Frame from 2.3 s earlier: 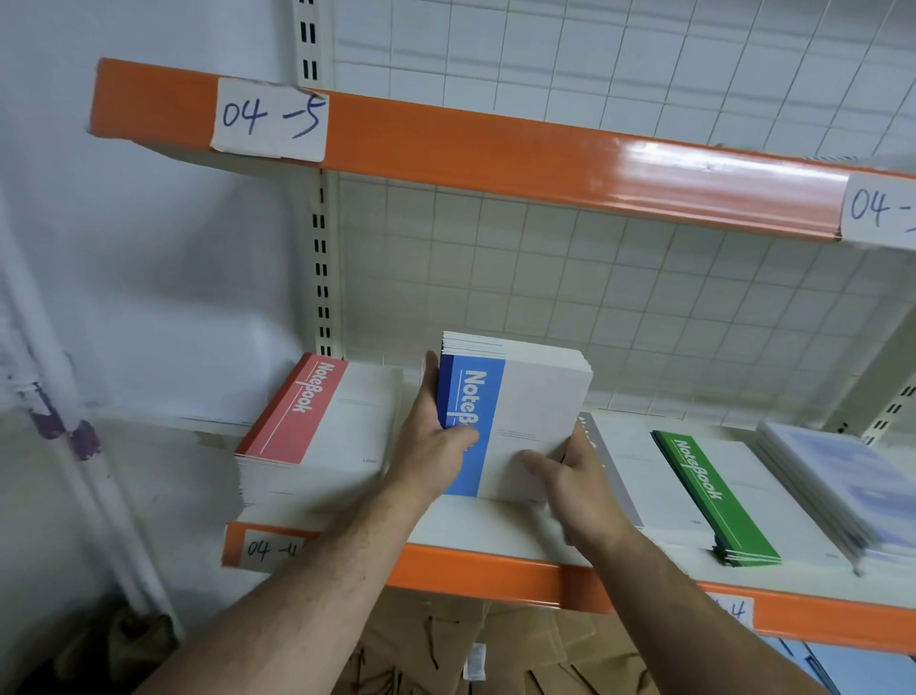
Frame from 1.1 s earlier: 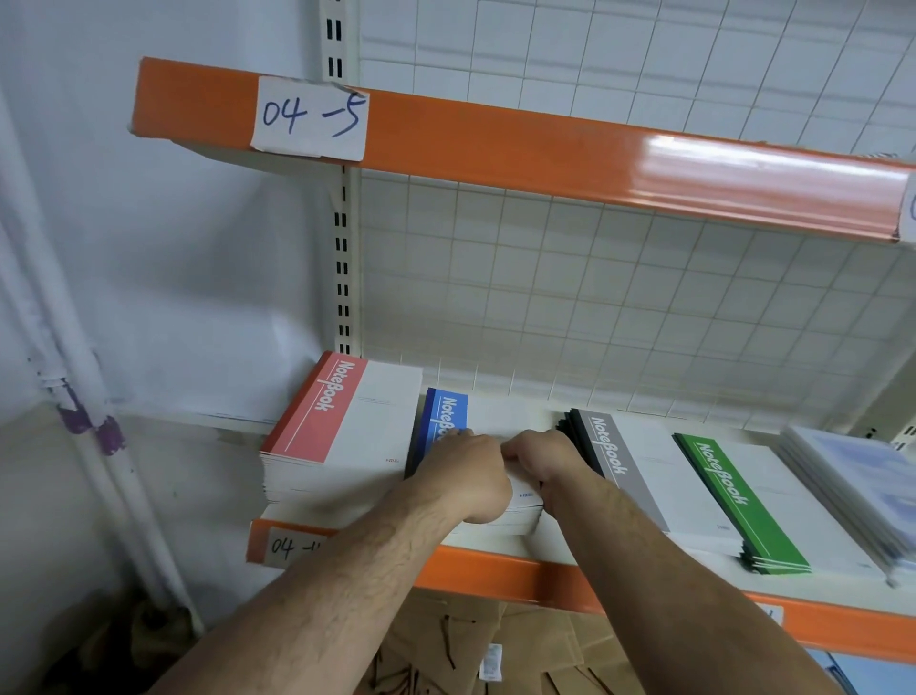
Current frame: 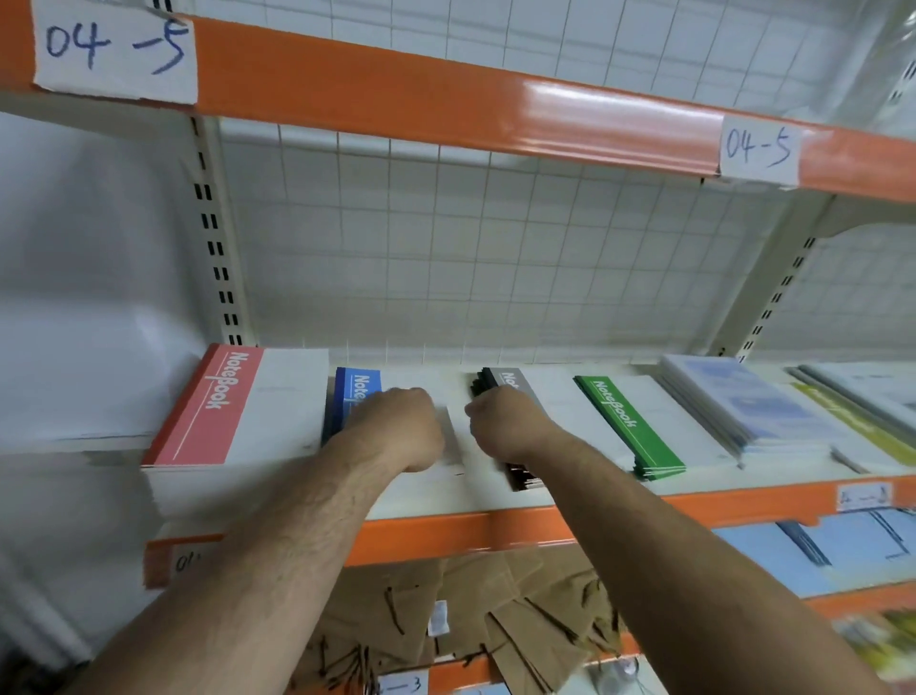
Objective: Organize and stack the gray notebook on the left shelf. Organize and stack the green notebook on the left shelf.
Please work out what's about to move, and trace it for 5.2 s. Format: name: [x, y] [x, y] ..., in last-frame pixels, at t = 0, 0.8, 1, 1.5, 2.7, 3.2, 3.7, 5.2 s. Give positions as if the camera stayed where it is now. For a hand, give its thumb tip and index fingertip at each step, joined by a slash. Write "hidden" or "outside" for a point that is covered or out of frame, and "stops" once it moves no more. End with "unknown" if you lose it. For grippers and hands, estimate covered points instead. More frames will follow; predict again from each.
stack of gray-and-white notebooks: [555, 421] [555, 421] [562, 423] [552, 408] [568, 383] [563, 384] [551, 399] [506, 434]
left hand: [412, 426]/[417, 421] [537, 379]/[535, 384] [551, 380]/[533, 390] [537, 394]/[521, 387] [557, 391]/[528, 328] [533, 404]/[518, 342] [530, 395]/[522, 386] [623, 404]/[622, 406]
right hand: [482, 420]/[475, 432] [601, 404]/[583, 410] [604, 401]/[585, 407] [595, 389]/[596, 378] [590, 384]/[592, 352] [593, 393]/[587, 359] [585, 398]/[578, 385] [657, 407]/[654, 405]

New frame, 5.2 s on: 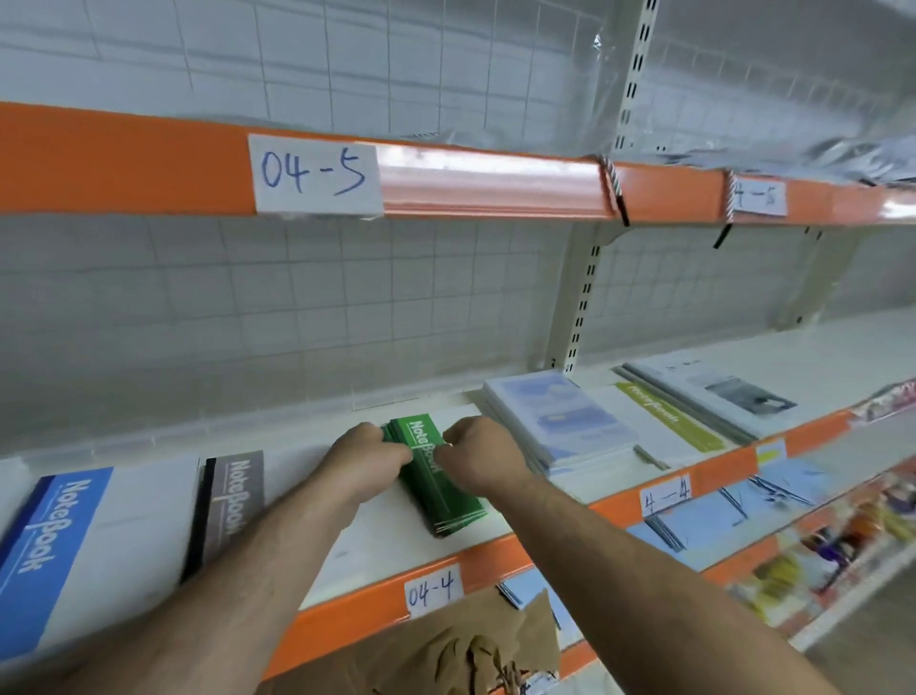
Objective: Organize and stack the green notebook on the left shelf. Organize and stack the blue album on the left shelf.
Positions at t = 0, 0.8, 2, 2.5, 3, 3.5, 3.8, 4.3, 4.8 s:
stack of green-and-white notebooks: [461, 470] [477, 457] [473, 426] [440, 469] [418, 485] stops
left hand: [402, 453]/[398, 458] [429, 441]/[425, 439] [446, 452]/[425, 411] [417, 473]/[391, 459] [409, 488]/[408, 472] [414, 487]/[411, 485] [498, 426]/[484, 421] [535, 404]/[517, 413] [542, 405]/[536, 414]
right hand: [442, 448]/[449, 443] [478, 449]/[481, 451] [490, 442]/[487, 408] [469, 468]/[463, 464] [446, 471]/[442, 476] [454, 464]/[465, 468] [532, 408]/[527, 402] [601, 415]/[609, 416] [596, 425]/[596, 421]

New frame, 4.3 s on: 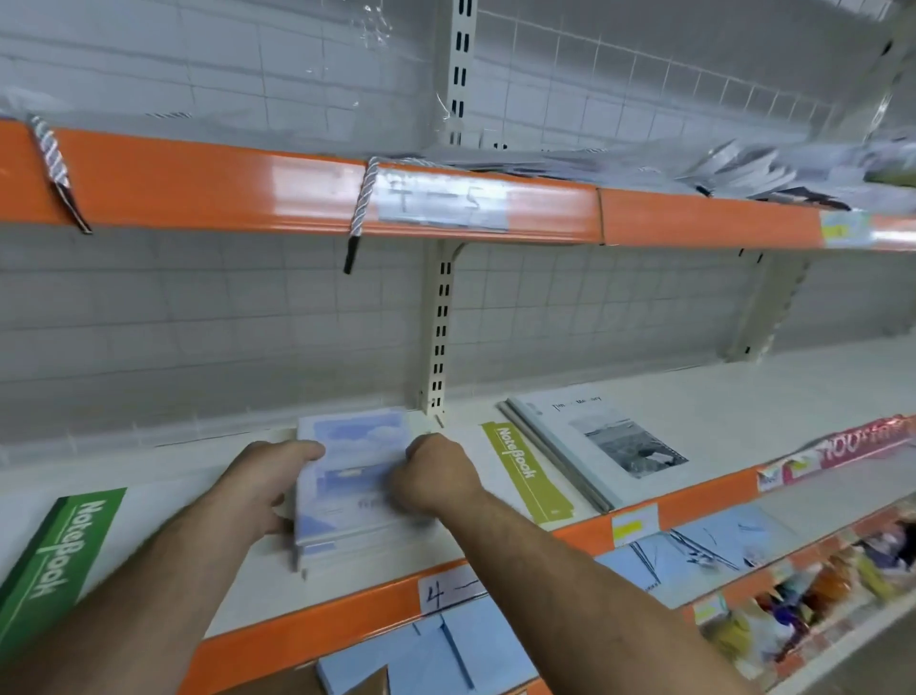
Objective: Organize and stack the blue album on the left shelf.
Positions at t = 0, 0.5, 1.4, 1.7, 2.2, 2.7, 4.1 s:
stack of light blue "fine Day" albums: [365, 480] [363, 478] [350, 438] [328, 453] [313, 454] [315, 452] [279, 504]
left hand: [323, 454]/[311, 464] [333, 457]/[328, 467] [311, 449]/[306, 412] [276, 492]/[276, 426] [275, 485]/[267, 410] [279, 498]/[266, 408] [239, 504]/[239, 495]
right hand: [405, 472]/[412, 474] [397, 485]/[406, 478] [382, 461]/[387, 422] [347, 488]/[357, 423] [336, 474]/[343, 409] [345, 468]/[350, 413] [310, 489]/[318, 495]

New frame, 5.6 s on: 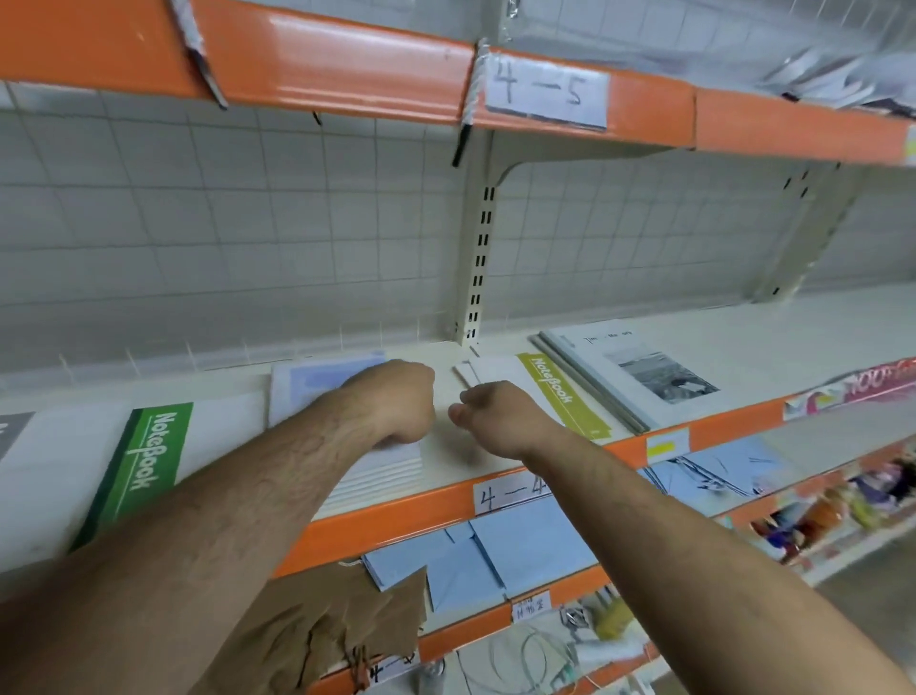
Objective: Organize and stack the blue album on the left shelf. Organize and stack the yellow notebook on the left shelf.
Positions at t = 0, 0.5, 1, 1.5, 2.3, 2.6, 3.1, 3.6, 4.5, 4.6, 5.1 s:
stack of yellow-and-white notebooks: [537, 398] [547, 400] [531, 398] [536, 330] [527, 349] [517, 367] [493, 408] [475, 412] [467, 415] stops
left hand: [406, 404]/[421, 395] [515, 363]/[481, 366] [510, 379]/[499, 384] [496, 352]/[491, 319] [486, 362]/[484, 342] [483, 366]/[468, 351] [488, 419]/[484, 411] [475, 434]/[474, 422] [508, 403]/[512, 402] [525, 404]/[526, 405] [599, 382]/[591, 384]
right hand: [452, 401]/[465, 389] [572, 383]/[583, 389] [562, 375]/[567, 384] [570, 335]/[558, 329] [559, 362]/[547, 344] [560, 373]/[548, 364] [528, 407]/[525, 405] [510, 409]/[508, 409] [558, 404]/[549, 381] [572, 405]/[562, 382] [664, 364]/[649, 355]

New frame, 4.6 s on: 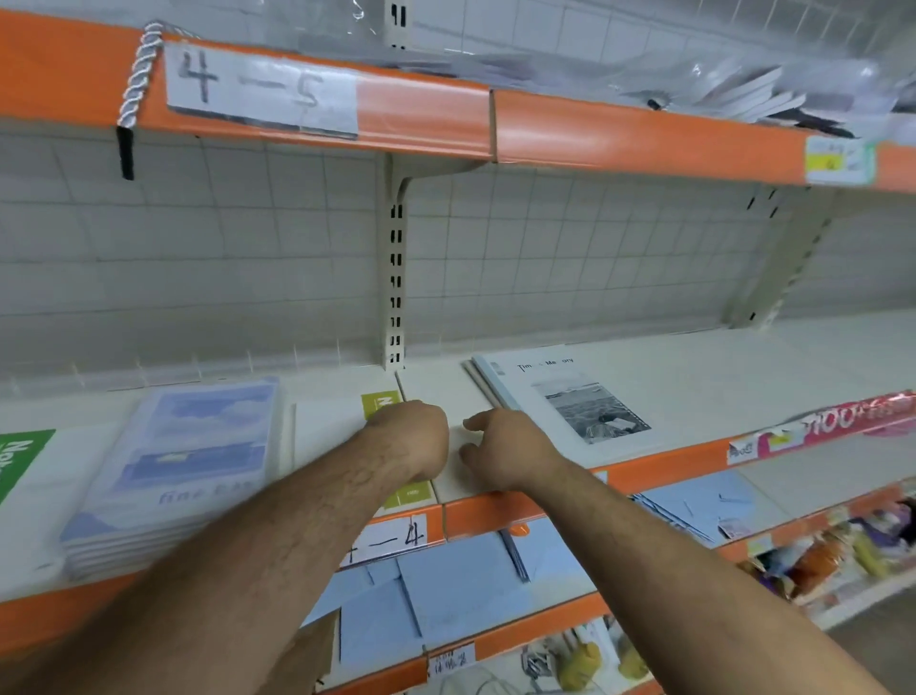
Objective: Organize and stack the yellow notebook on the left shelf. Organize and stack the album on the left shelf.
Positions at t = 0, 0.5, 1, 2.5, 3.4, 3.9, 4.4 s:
stack of white "Time & Memory" albums: [572, 403] [572, 403] [591, 403] [559, 337] [513, 407] [504, 411] [505, 413]
left hand: [418, 440]/[425, 440] [514, 416]/[509, 417] [537, 383]/[521, 384] [514, 368]/[488, 324] [480, 422]/[480, 423] stops
right hand: [466, 443]/[467, 416] [583, 398]/[573, 387] [610, 393]/[628, 392] [591, 364]/[586, 329] [548, 401]/[548, 399] [541, 408]/[538, 405] [528, 405]/[529, 399]

